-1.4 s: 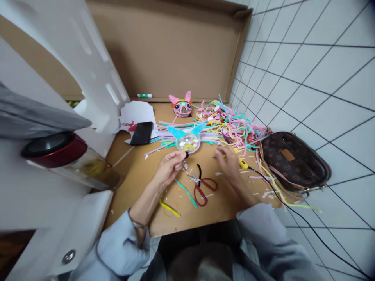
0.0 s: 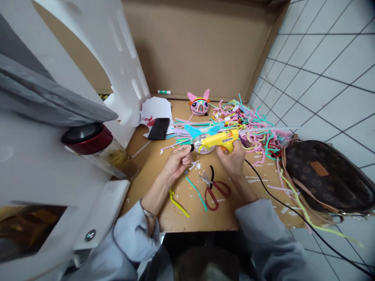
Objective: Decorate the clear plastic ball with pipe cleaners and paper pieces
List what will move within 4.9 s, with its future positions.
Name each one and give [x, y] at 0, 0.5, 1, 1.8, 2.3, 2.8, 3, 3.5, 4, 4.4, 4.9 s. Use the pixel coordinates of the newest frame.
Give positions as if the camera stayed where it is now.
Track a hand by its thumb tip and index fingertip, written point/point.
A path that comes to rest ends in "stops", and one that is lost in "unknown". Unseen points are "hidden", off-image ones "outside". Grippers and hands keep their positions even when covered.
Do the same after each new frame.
small black pipe cleaner coil: [192, 148] [193, 150] [193, 149] [194, 150] [194, 152] [196, 153] [196, 153] [196, 153] [196, 154] [196, 154] [200, 157]
yellow hot glue gun: [223, 139] [222, 140] [223, 141] [223, 141] [223, 142] [225, 142] [225, 143] [227, 142] [227, 142] [227, 143] [243, 163]
left hand: [193, 148]/[186, 154] [195, 150]/[187, 155] [194, 150]/[186, 155] [195, 151]/[187, 156] [196, 152]/[187, 156] [197, 153]/[189, 159] [197, 153]/[189, 159] [197, 154]/[189, 160] [197, 153]/[189, 160] [198, 154]/[189, 160] [201, 156]/[197, 160]
right hand: [220, 146]/[224, 145] [219, 147]/[224, 145] [222, 148]/[225, 145] [222, 148]/[226, 147] [223, 149]/[226, 148] [224, 150]/[229, 150] [224, 150]/[228, 150] [224, 150]/[230, 152] [225, 151]/[230, 151] [225, 149]/[230, 150] [244, 169]/[250, 167]

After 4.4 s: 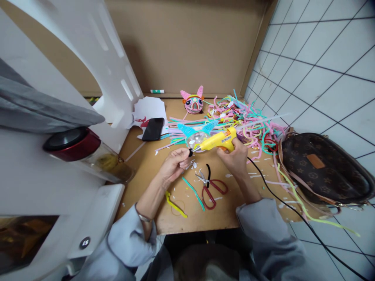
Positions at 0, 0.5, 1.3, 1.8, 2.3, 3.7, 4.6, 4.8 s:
yellow hot glue gun: [221, 140] [239, 160] [243, 162] stops
left hand: [192, 153]/[184, 159] [195, 156]/[192, 159] [193, 153]/[186, 159] [194, 153]/[188, 160] stops
right hand: [220, 147]/[225, 147] [241, 165]/[247, 162] [199, 152]/[204, 144] [194, 157]/[201, 143] stops

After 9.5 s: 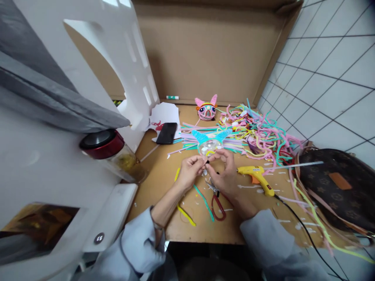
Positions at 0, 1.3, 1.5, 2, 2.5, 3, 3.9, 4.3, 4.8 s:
right hand: [207, 164]/[216, 151] [208, 164]/[215, 151] [208, 164]/[215, 151] [208, 164]/[214, 152] [208, 164]/[214, 151] [208, 164]/[213, 152] [212, 159]/[214, 158] [212, 159]/[207, 154] [204, 163]/[203, 159]

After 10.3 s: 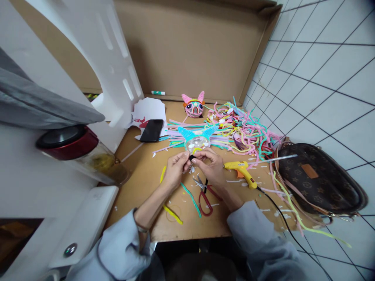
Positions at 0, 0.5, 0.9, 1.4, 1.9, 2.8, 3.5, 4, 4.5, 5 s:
left hand: [191, 152]/[188, 165] [194, 155]/[192, 162] [194, 154]/[192, 162] [193, 153]/[190, 160] [193, 155]/[194, 157] [192, 154]/[192, 155] [191, 154]/[191, 155] [193, 157]/[195, 159] stops

